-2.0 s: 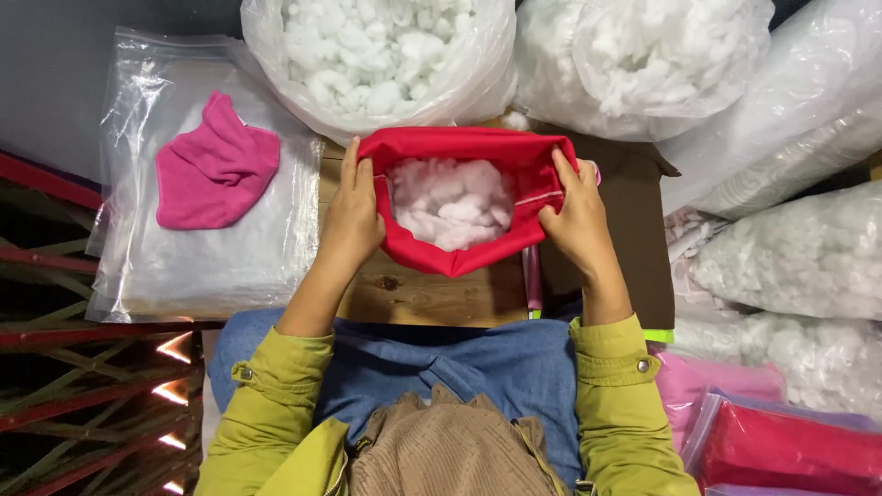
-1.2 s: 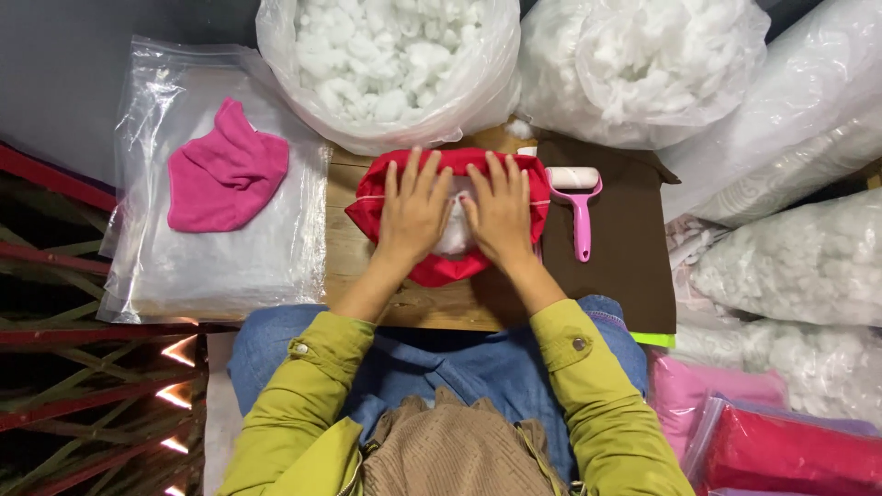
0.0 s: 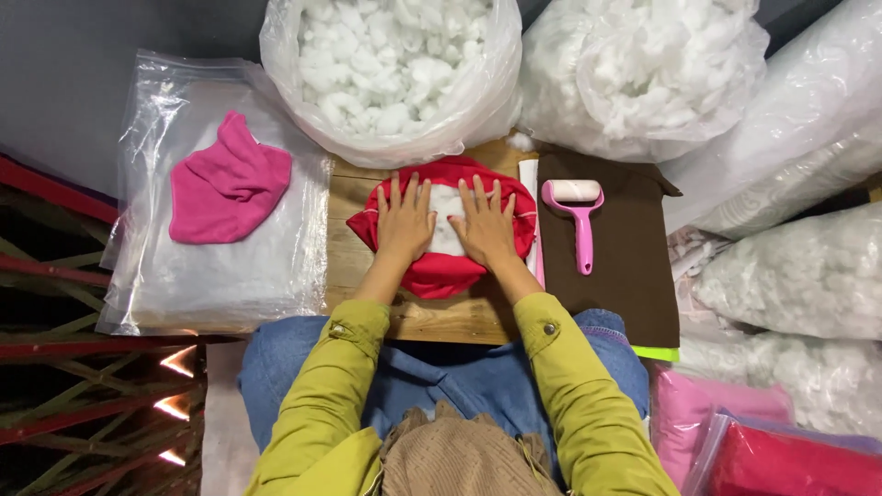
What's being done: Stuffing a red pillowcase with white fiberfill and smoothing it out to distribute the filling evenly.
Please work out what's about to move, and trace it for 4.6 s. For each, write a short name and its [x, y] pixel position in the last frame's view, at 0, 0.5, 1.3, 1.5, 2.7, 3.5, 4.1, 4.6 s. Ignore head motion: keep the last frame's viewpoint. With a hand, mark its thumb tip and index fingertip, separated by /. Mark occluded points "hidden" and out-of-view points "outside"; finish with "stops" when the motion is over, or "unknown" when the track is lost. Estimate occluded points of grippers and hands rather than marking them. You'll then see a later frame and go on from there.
handful of white fiberfill: hidden hidden [426, 75] [438, 147] [445, 221] hidden hidden hidden
left hand: [434, 215]/[428, 182] [438, 198]/[435, 167] [415, 83]/[410, 82] [414, 171]/[414, 163] [424, 230]/[439, 207] [389, 203]/[395, 185] [436, 216]/[433, 189] [419, 37]/outside
right hand: [450, 218]/[459, 181] [463, 214]/[466, 177] [454, 70]/[455, 80] [468, 162]/[456, 152] [457, 239]/[446, 195] [493, 238]/[481, 231] [475, 215]/[479, 177] [433, 31]/outside

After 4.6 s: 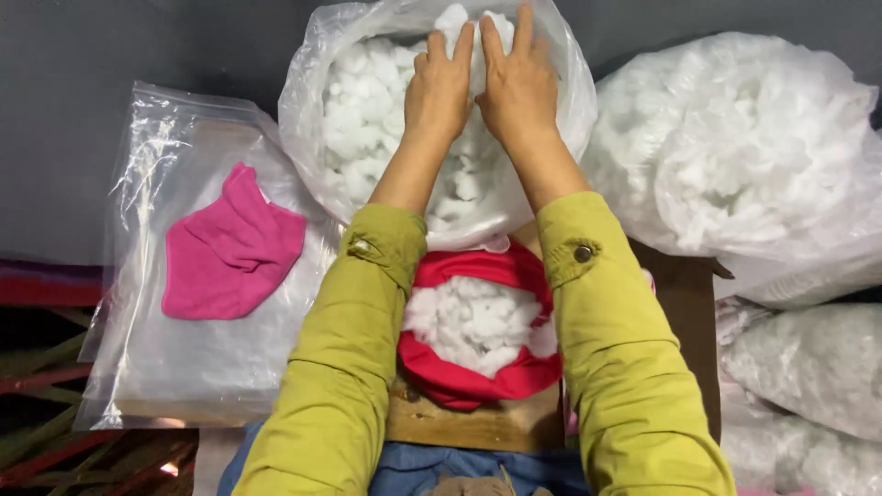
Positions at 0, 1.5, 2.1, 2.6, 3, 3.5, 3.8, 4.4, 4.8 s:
handful of white fiberfill: [473, 48] [504, 317] [490, 325] hidden hidden hidden hidden hidden hidden
left hand: [468, 99]/[467, 24] [472, 322]/[468, 307] [449, 314]/[458, 307] [447, 318]/[451, 275] [464, 330]/[479, 333] [437, 321]/[451, 300] [480, 332]/[513, 299] [450, 328]/[463, 299] [470, 328]/[484, 333]
right hand: [487, 97]/[487, 18] [543, 332]/[533, 310] [521, 349]/[516, 336] [562, 321]/[559, 322] [499, 332]/[490, 297] [521, 354]/[507, 309] [529, 333]/[526, 310] [564, 324]/[562, 305] [511, 311]/[517, 309]

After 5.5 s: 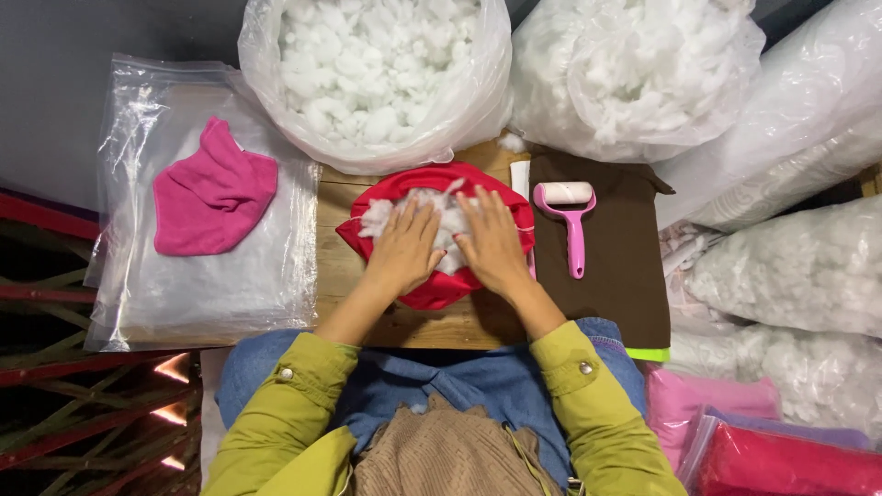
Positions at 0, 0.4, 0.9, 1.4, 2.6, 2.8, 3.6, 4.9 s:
left hand: [442, 252]/[437, 215] [421, 227]/[408, 209] [408, 218]/[410, 202] [445, 241]/[442, 202] [459, 239]/[449, 222] [452, 265]/[445, 252] [449, 251]/[437, 211] [388, 102]/[400, 98]
right hand: [458, 236]/[458, 195] [462, 236]/[462, 202] [497, 225]/[498, 216] [453, 241]/[449, 210] [484, 234]/[489, 212] [486, 228]/[484, 212] [460, 238]/[463, 206] [437, 91]/[430, 91]

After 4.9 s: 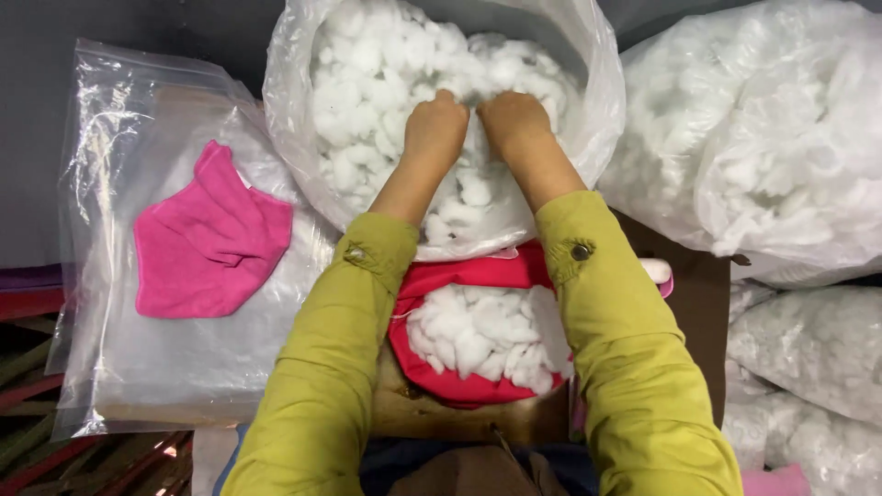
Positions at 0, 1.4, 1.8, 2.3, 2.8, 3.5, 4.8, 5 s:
handful of white fiberfill: [474, 107] [508, 315] [510, 343] [503, 323] [503, 335] hidden hidden hidden
left hand: [435, 136]/[450, 133] [491, 356]/[505, 311] [459, 338]/[460, 327] [485, 366]/[487, 334] [473, 338]/[474, 281] [477, 350]/[472, 334] [465, 350]/[457, 336] [494, 364]/[483, 341]
right hand: [501, 133]/[489, 128] [530, 359]/[529, 326] [585, 376]/[579, 375] [521, 353]/[517, 346] [532, 327]/[536, 294] [517, 411]/[532, 347] [483, 362]/[479, 321] [511, 347]/[512, 306]

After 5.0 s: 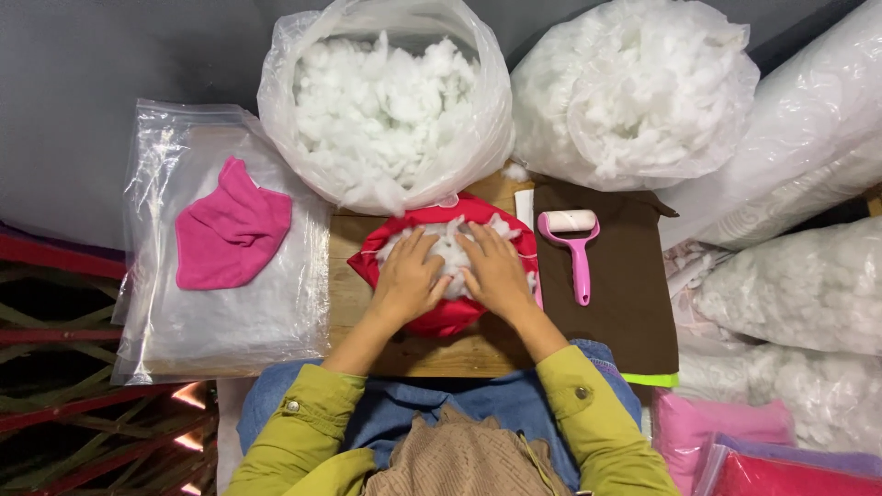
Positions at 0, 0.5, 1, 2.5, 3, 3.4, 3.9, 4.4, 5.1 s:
handful of white fiberfill: hidden hidden hidden hidden hidden [358, 174] [381, 168] [452, 250] hidden
left hand: [448, 281]/[437, 265] [442, 282]/[443, 276] [439, 296]/[441, 286] [421, 260]/[405, 258] [439, 299]/[443, 265] [346, 202]/[331, 152] [370, 157]/[369, 142] [439, 278]/[440, 237] [411, 259]/[414, 232]
right hand: [463, 271]/[458, 236] [470, 276]/[460, 265] [498, 276]/[474, 256] [526, 252]/[512, 236] [474, 270]/[463, 247] [383, 209]/[373, 165] [405, 155]/[401, 150] [477, 263]/[476, 231] [499, 251]/[492, 233]

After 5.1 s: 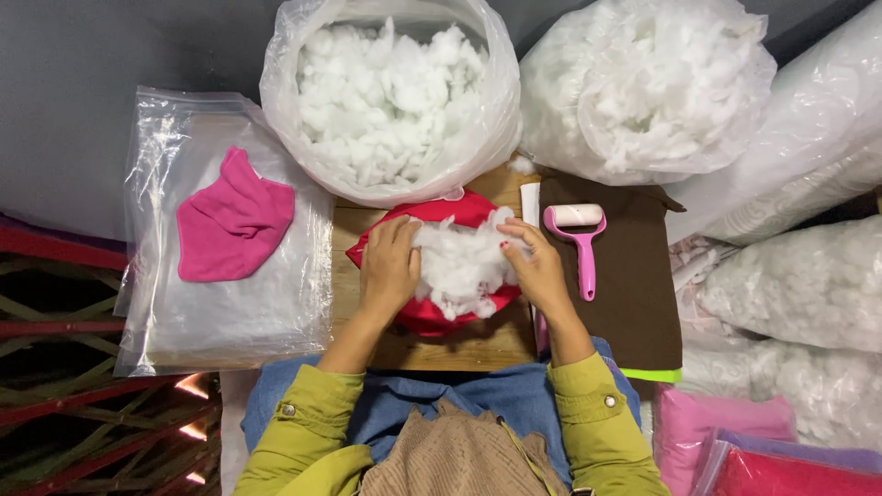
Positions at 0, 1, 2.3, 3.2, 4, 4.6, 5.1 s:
red pillowcase: [446, 262] [446, 262] [467, 263] [454, 258] [473, 296] [481, 293] [486, 363]
left hand: [415, 252]/[419, 225] [453, 290]/[451, 241] [386, 220]/[392, 241] [420, 300]/[417, 304] [431, 317]/[428, 325] [393, 243]/[389, 236] [384, 333]/[378, 309]
right hand: [505, 245]/[498, 227] [474, 272]/[474, 234] [555, 256]/[556, 271] [516, 232]/[514, 223] [529, 247]/[524, 247] [564, 315]/[574, 292] [595, 332]/[608, 299]

